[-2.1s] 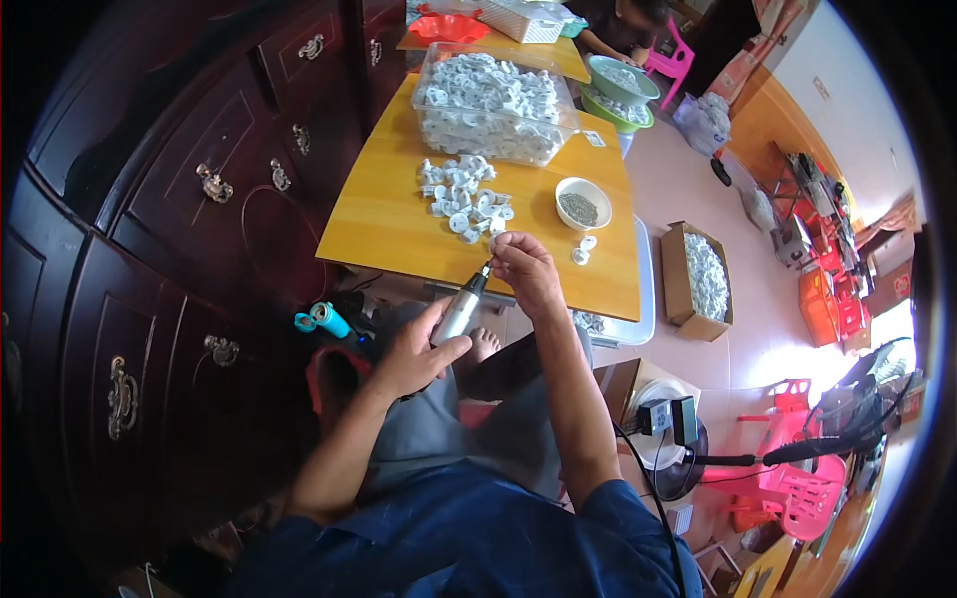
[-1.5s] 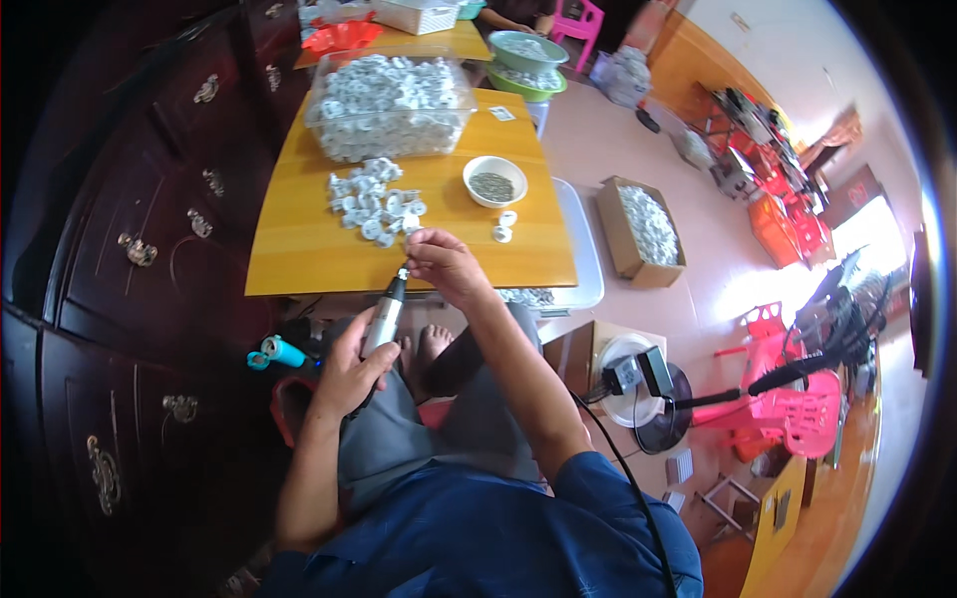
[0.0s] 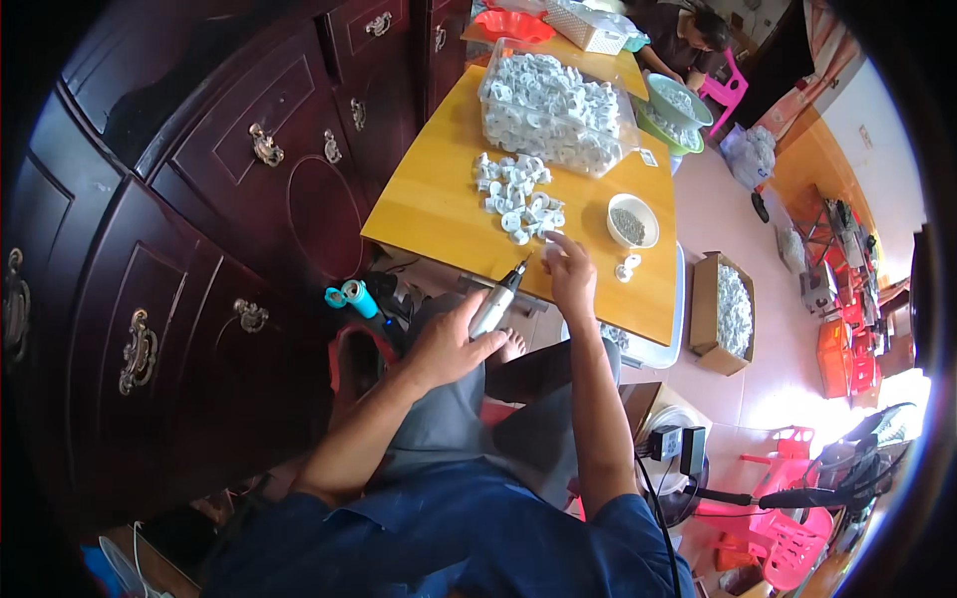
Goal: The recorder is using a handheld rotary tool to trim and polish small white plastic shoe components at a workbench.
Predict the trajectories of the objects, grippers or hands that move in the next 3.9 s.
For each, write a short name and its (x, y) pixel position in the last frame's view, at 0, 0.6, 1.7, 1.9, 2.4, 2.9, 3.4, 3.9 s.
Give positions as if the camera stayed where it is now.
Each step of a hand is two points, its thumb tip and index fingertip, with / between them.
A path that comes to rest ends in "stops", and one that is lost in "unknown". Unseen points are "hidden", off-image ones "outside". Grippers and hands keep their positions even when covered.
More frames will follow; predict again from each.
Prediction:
right hand: (549, 251)/(550, 237) (548, 258)/(547, 246) (534, 262)/(533, 250) stops

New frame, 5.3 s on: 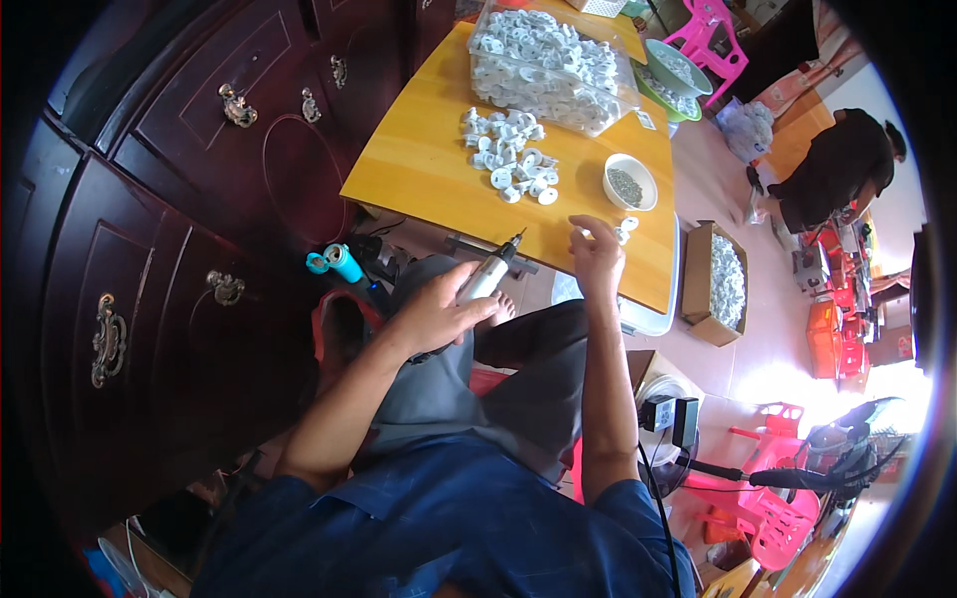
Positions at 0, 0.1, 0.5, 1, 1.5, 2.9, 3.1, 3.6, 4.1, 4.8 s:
small white plastic part: (547, 196) (547, 196) (547, 196) (547, 196) (547, 196) hidden hidden (550, 197) (536, 210) (521, 210)
left hand: (495, 303)/(493, 273) (496, 305)/(493, 275) (494, 306)/(494, 263) (489, 305)/(487, 271) (490, 309)/(492, 269) (496, 303)/(496, 260) (491, 300)/(490, 261) (489, 293)/(479, 253) (491, 295)/(483, 248) (492, 297)/(478, 259)
right hand: (574, 233)/(574, 223) (614, 241)/(613, 225) (654, 188)/(654, 181) (616, 190)/(616, 189) (625, 178)/(624, 176) (531, 213)/(530, 206) (533, 212)/(531, 198) (542, 199)/(552, 188) (529, 211)/(530, 198) (516, 213)/(518, 200)

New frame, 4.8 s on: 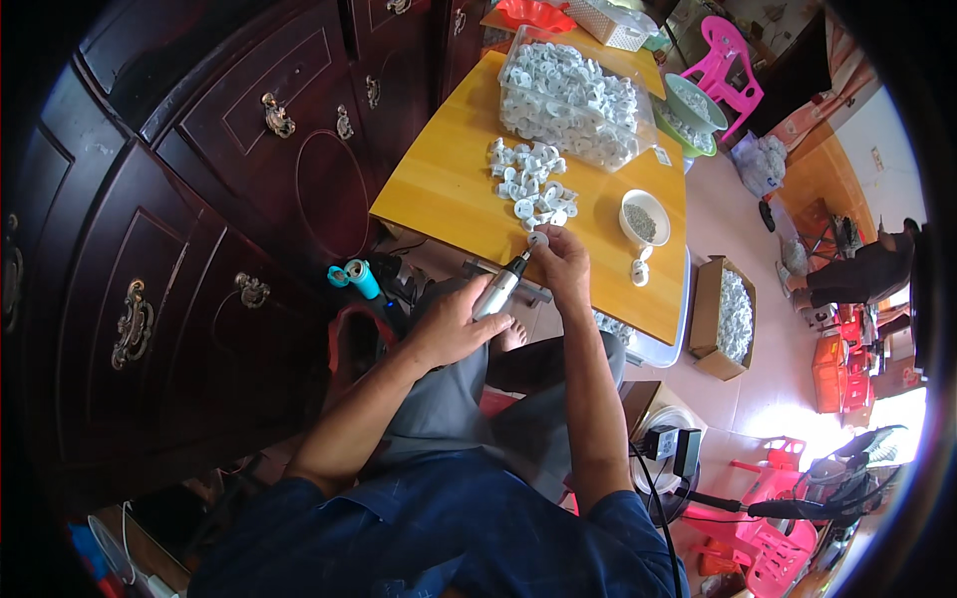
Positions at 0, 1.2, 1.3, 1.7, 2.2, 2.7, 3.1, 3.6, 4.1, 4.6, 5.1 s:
silver and black rotary tool: (499, 289) (496, 288) (495, 288) (498, 288) (496, 287) (503, 291) (508, 289) (521, 294) (511, 290) (510, 294) (503, 285)
small white plastic part: (538, 239) (534, 244) (533, 244) (597, 252) hidden hidden hidden hidden hidden hidden hidden
left hand: (507, 320)/(496, 284) (496, 313)/(499, 288) (496, 313)/(499, 287) (504, 313)/(501, 287) (501, 317)/(500, 287) (507, 321)/(501, 281) (513, 324)/(504, 290) (523, 329)/(522, 286) (518, 322)/(512, 281) (515, 326)/(508, 282) (510, 319)/(502, 286)
right hand: (533, 242)/(536, 229) (530, 251)/(534, 237) (530, 250)/(533, 237) (592, 252)/(592, 242) (629, 211)/(630, 210) (633, 215)/(636, 215) (636, 212)/(643, 211) (664, 206)/(662, 201) (567, 231)/(563, 227) (560, 239)/(560, 232) (568, 224)/(570, 215)

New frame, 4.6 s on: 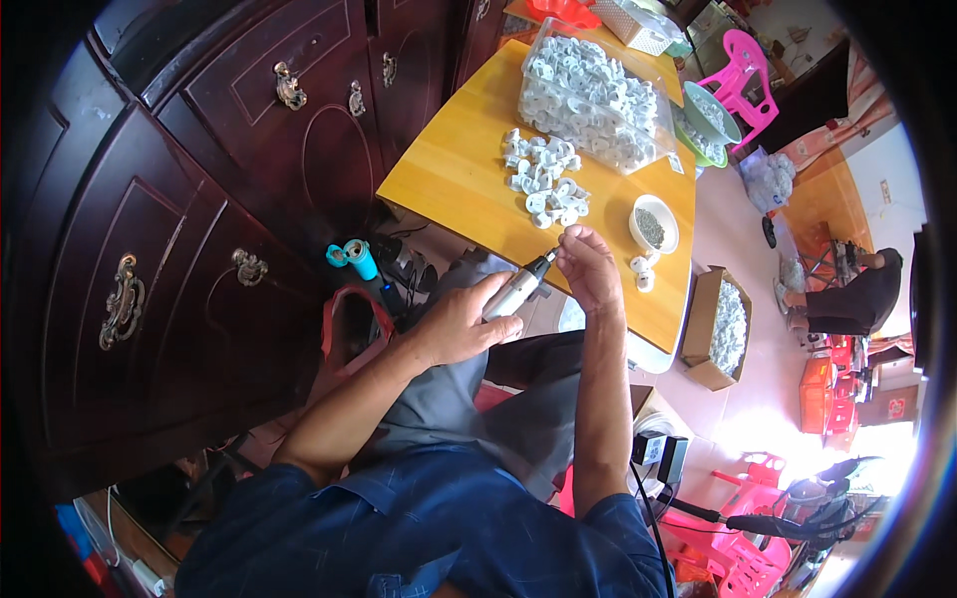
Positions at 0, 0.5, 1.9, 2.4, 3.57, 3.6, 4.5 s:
small white plastic part: (568, 217) (568, 217) (552, 243) (552, 242) (570, 230) (570, 230) hidden
right hand: (569, 238)/(570, 231) (578, 223)/(581, 215) (546, 244)/(548, 229) (546, 243)/(549, 230) (567, 236)/(561, 234) (564, 235)/(552, 237) (568, 240)/(564, 232)

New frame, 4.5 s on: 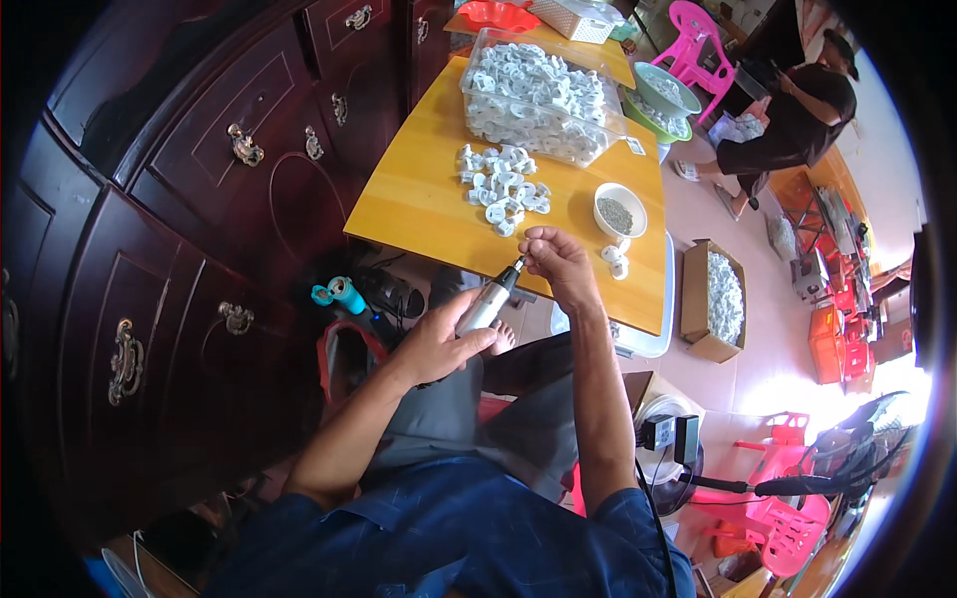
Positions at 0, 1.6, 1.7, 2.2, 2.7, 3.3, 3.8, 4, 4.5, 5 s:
right hand: (534, 243)/(529, 235) (510, 251)/(512, 237) (511, 251)/(513, 237) (510, 252)/(513, 239) (510, 259)/(513, 244) (564, 257)/(563, 247) (610, 212)/(611, 211) (603, 213)/(605, 210) (608, 215)/(606, 213) (611, 213)/(610, 212)

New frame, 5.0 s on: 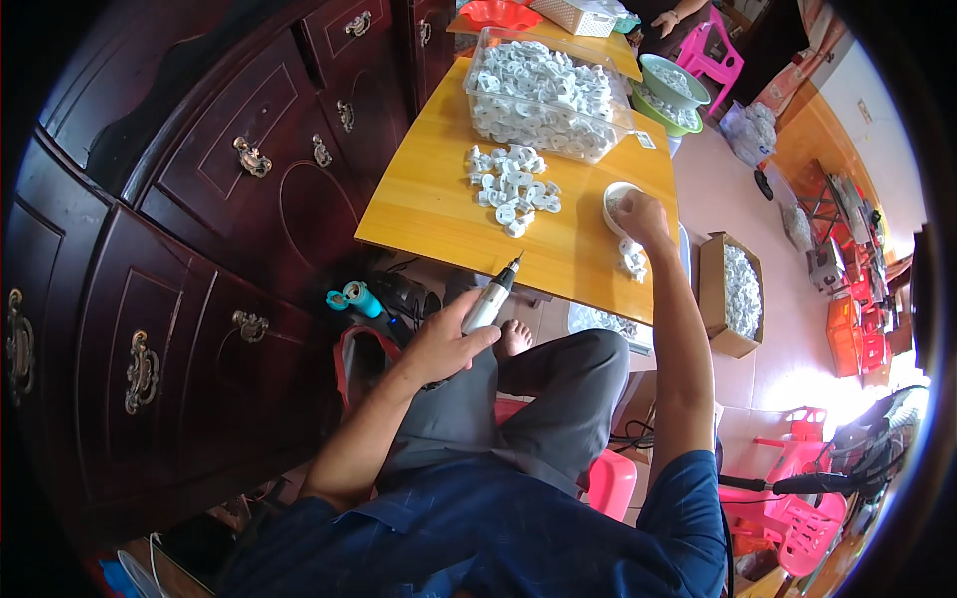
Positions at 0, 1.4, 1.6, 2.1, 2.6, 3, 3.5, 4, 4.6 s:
left hand: (496, 332)/(491, 296) (503, 335)/(496, 295) (502, 334)/(496, 294) (501, 336)/(493, 294) (500, 331)/(495, 288) (495, 321)/(480, 281) (492, 316)/(479, 275) (494, 322)/(482, 290) (496, 326)/(485, 296)
right hand: (623, 208)/(622, 208) (538, 243)/(537, 237) (538, 242)/(537, 236) (540, 243)/(539, 239) (541, 235)/(535, 224) (536, 230)/(530, 218) (512, 238)/(520, 223) (523, 239)/(521, 229) (518, 247)/(517, 234)

